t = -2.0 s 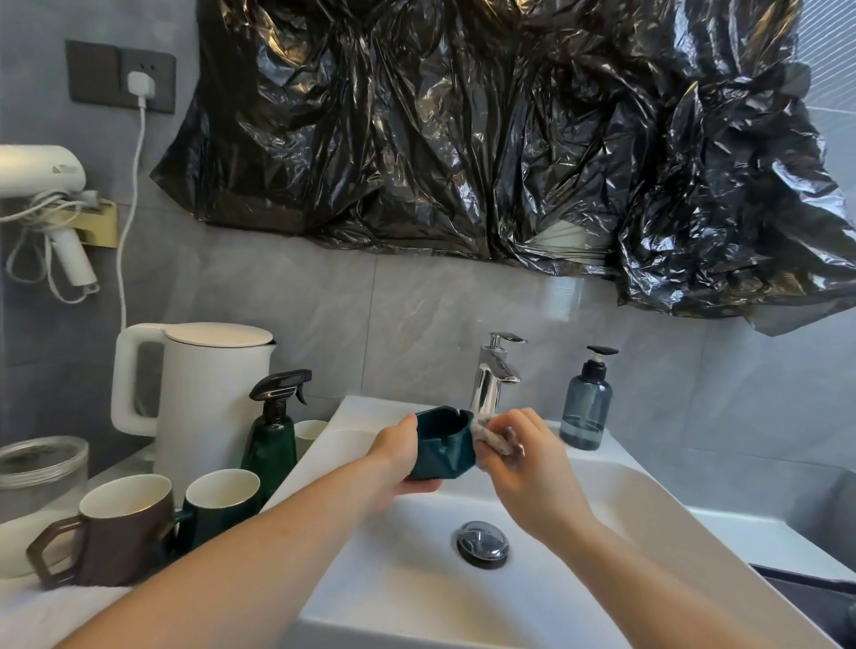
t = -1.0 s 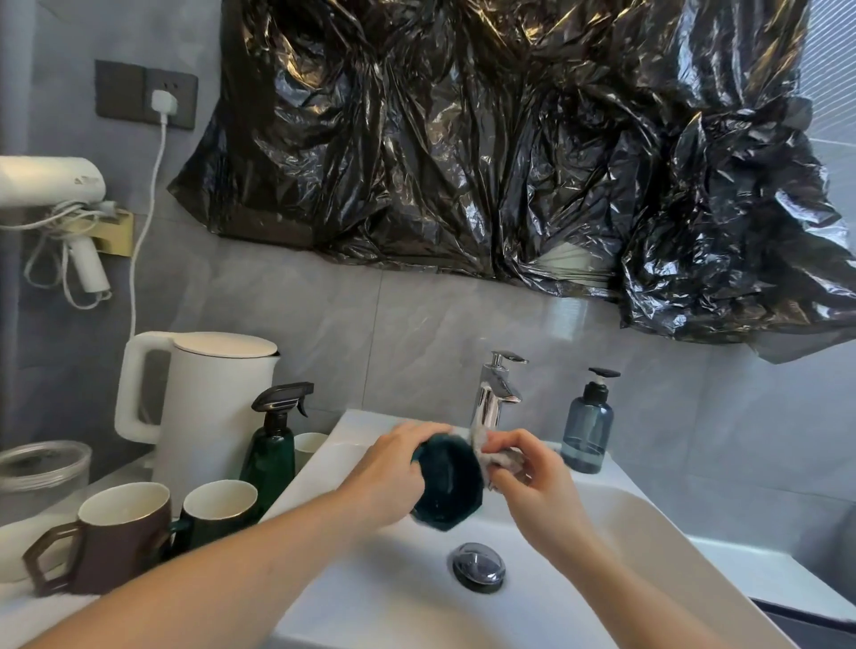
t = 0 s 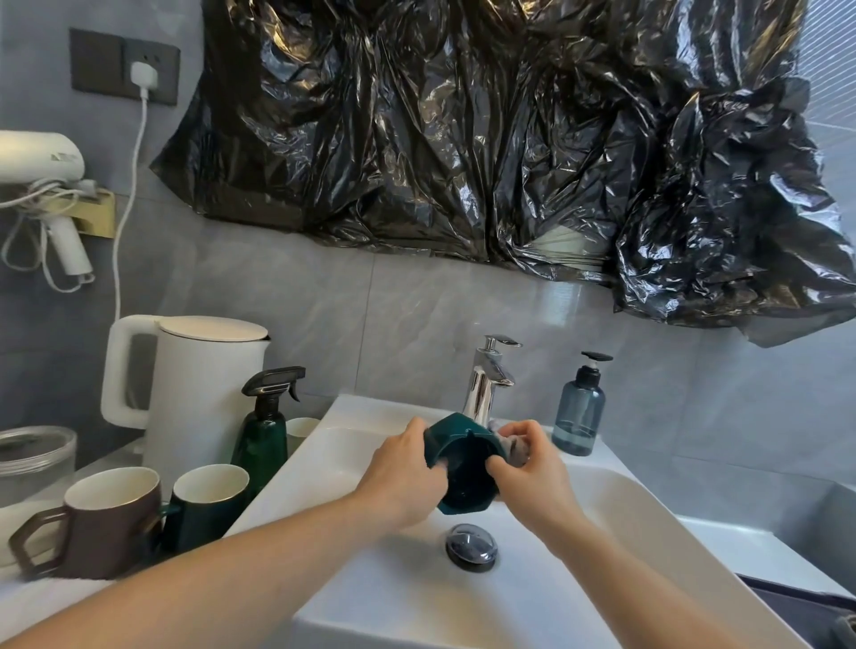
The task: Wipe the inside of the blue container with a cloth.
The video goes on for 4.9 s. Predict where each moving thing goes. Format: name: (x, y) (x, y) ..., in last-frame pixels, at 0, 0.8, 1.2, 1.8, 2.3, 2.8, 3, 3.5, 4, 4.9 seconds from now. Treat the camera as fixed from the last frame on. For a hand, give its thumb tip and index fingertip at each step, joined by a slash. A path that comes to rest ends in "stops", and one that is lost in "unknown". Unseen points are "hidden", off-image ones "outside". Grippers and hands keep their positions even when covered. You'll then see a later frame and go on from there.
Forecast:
teal faceted container: (464, 464) (437, 449) (436, 447) (449, 465) (426, 449) (438, 464) (404, 426) (429, 434) (438, 493) (418, 438)
gray cloth: (515, 450) (478, 468) (471, 424) (497, 445) (465, 403) (465, 412) (456, 428) (471, 421) (464, 449) (467, 426)
left hand: (443, 459)/(436, 444) (412, 442)/(410, 428) (410, 439)/(411, 428) (442, 470)/(443, 431) (404, 427)/(414, 430) (416, 452)/(434, 456) (382, 443)/(397, 440) (416, 451)/(433, 432) (444, 463)/(445, 447) (393, 421)/(400, 415)
right hand: (494, 464)/(497, 440) (481, 450)/(456, 438) (462, 453)/(456, 402) (475, 444)/(468, 417) (461, 435)/(443, 401) (475, 430)/(450, 405) (452, 444)/(443, 407) (443, 444)/(455, 389) (462, 475)/(442, 437) (449, 452)/(451, 398)

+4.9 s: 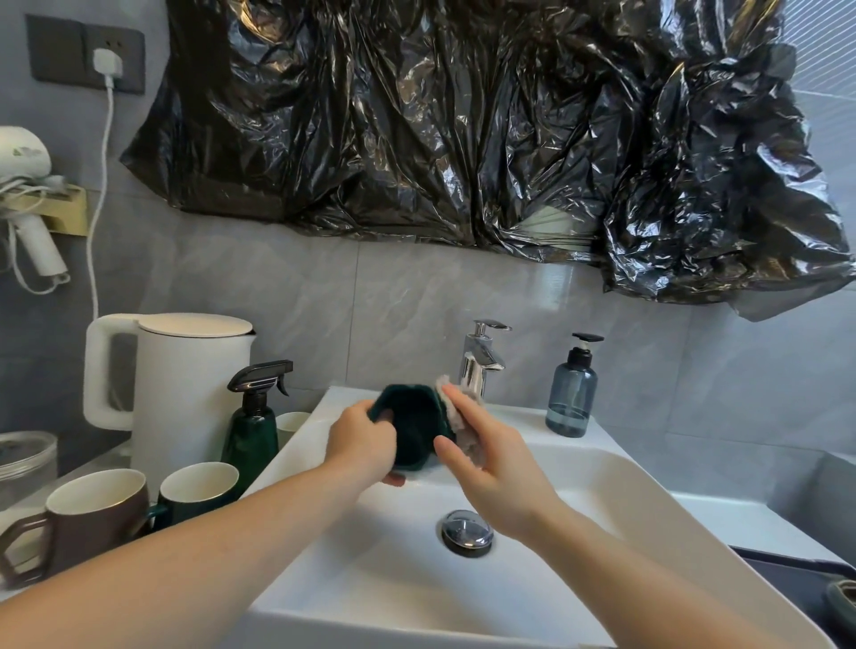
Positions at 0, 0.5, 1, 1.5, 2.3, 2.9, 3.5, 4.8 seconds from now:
teal faceted container: (409, 427) (437, 431) (431, 450) (436, 457) (438, 428) (399, 420) (414, 428) (399, 416)
gray cloth: (457, 412) (481, 427) (458, 408) (462, 393) (479, 412) (454, 413) (460, 401) (448, 406)
left hand: (384, 410)/(390, 404) (427, 456)/(421, 421) (410, 414)/(422, 417) (412, 428)/(430, 425) (442, 452)/(440, 440) (373, 405)/(375, 402) (386, 409)/(390, 406) (385, 437)/(405, 431)
right hand: (439, 439)/(440, 384) (458, 427)/(464, 382) (449, 427)/(442, 392) (444, 427)/(438, 385) (451, 425)/(466, 377) (436, 440)/(433, 382) (445, 432)/(442, 382) (428, 445)/(429, 378)

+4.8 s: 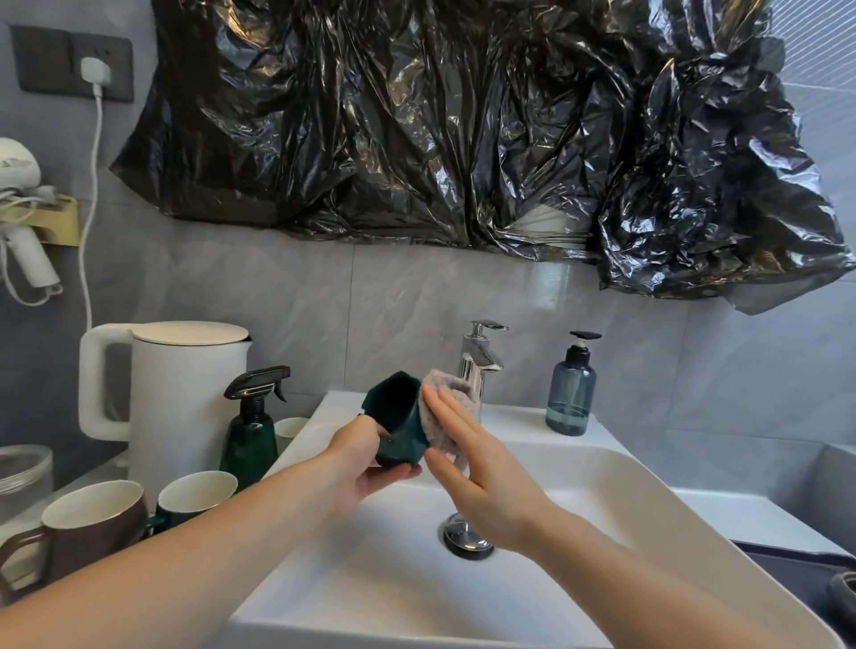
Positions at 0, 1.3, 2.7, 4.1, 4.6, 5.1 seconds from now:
teal faceted container: (397, 419) (415, 451) (409, 410) (448, 415) (474, 446) (450, 442)
gray cloth: (447, 408) (445, 420) (428, 384) (478, 451) (499, 480) (480, 409)
left hand: (384, 441)/(404, 434) (424, 399)/(421, 435) (398, 372)/(415, 390) (465, 426)/(443, 433) (490, 477)/(471, 461) (419, 450)/(423, 422)
right hand: (427, 448)/(426, 381) (458, 435)/(435, 399) (428, 411)/(421, 364) (487, 442)/(459, 410) (492, 431)/(474, 437) (480, 433)/(453, 403)

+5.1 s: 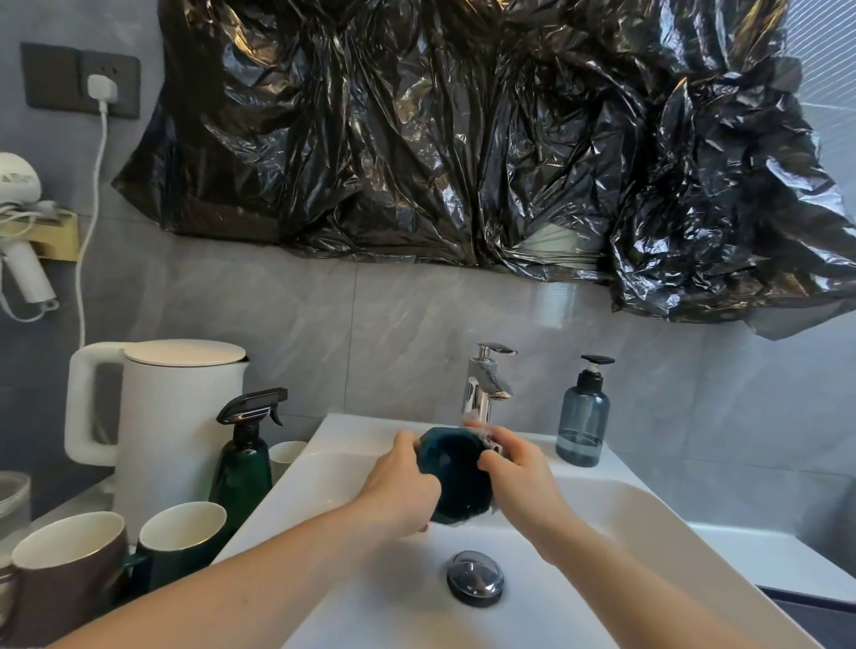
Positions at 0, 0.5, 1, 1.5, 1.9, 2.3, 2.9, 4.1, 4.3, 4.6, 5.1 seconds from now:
teal faceted container: (455, 475) (449, 498) (453, 492) (431, 449) (420, 448) (418, 464) (461, 454) (448, 496) (459, 510) (464, 513) (733, 538)
gray cloth: (487, 439) (468, 454) (492, 464) (474, 489) (463, 412) (442, 409) (484, 539) (551, 547) (563, 563) (565, 565) (593, 566)
left hand: (422, 483)/(426, 452) (416, 476)/(420, 434) (419, 484)/(432, 455) (410, 456)/(424, 454) (428, 465)/(444, 455) (439, 446)/(448, 466) (453, 467)/(479, 486) (400, 479)/(405, 479) (413, 482)/(419, 490) (417, 490)/(423, 496) (640, 463)/(634, 516)
right hand: (487, 465)/(459, 432) (469, 473)/(450, 442) (477, 461)/(478, 487) (460, 431)/(457, 401) (438, 444)/(436, 394) (437, 458)/(410, 415) (470, 450)/(452, 480) (590, 478)/(581, 495) (590, 511)/(579, 511) (584, 530)/(578, 491) (725, 508)/(695, 513)

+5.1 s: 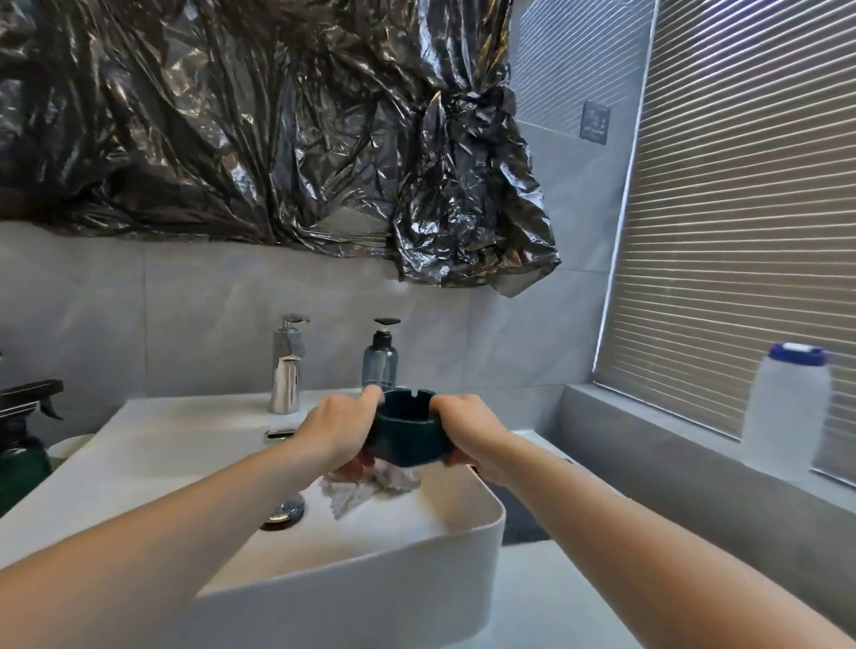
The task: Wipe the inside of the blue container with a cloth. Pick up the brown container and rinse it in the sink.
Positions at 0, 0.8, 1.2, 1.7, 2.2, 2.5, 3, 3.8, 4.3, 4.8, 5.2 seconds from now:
teal faceted container: (405, 427) (504, 480) (502, 482) (510, 480) stops
round brown container: (572, 491) (572, 491) (572, 491) (572, 491) (570, 490) (578, 474) (411, 412) (290, 433) stops
left hand: (379, 393)/(378, 431) (372, 517)/(341, 540) (354, 540)/(352, 540) (353, 547)/(348, 548) (349, 543)/(347, 545) (350, 543)/(346, 543) (344, 436)/(350, 467) (258, 400)/(277, 434) (263, 407)/(287, 437) stops
right hand: (434, 414)/(420, 421) (522, 474)/(524, 480) (516, 476)/(520, 480) (564, 473)/(552, 458) (571, 511)/(575, 501) (577, 488)/(587, 485) (413, 431)/(417, 415) (306, 325)/(317, 306) (298, 311)/(298, 307) (298, 302)/(309, 294) (336, 462)/(341, 453)

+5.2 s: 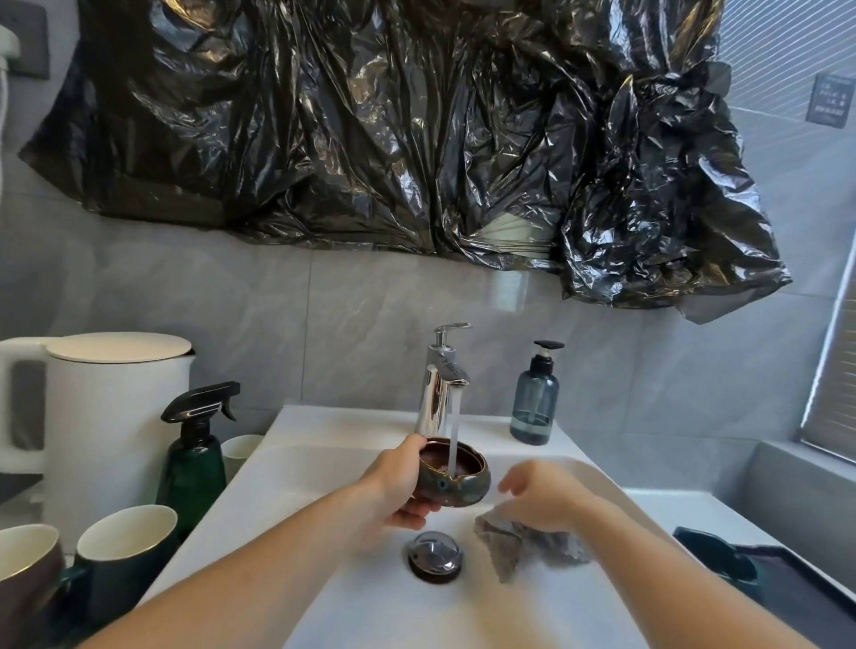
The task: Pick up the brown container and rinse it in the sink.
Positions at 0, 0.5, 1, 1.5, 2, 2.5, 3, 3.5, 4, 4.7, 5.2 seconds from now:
gray cloth: (530, 543) (548, 522) (586, 513) stops
round brown container: (451, 472) (454, 479) (452, 466) (470, 481) (467, 492) (463, 494) (463, 488) (462, 486) (461, 497) stops
left hand: (421, 436)/(441, 474) (422, 440)/(442, 481) (420, 433)/(443, 471) (419, 444)/(430, 471) (414, 453)/(421, 487) (411, 455)/(417, 481) (415, 448)/(430, 437) (417, 447)/(431, 429) (410, 445)/(421, 474) (407, 454)/(403, 487) (415, 452)/(434, 430)
right hand: (496, 509)/(498, 497) (550, 505)/(548, 506) (483, 442)/(466, 461) (492, 446)/(476, 474) (498, 453)/(487, 484) (496, 451)/(485, 484) (491, 448)/(471, 447) (490, 450)/(474, 444) (491, 455)/(473, 475) (491, 452)/(482, 479) (488, 450)/(475, 446)

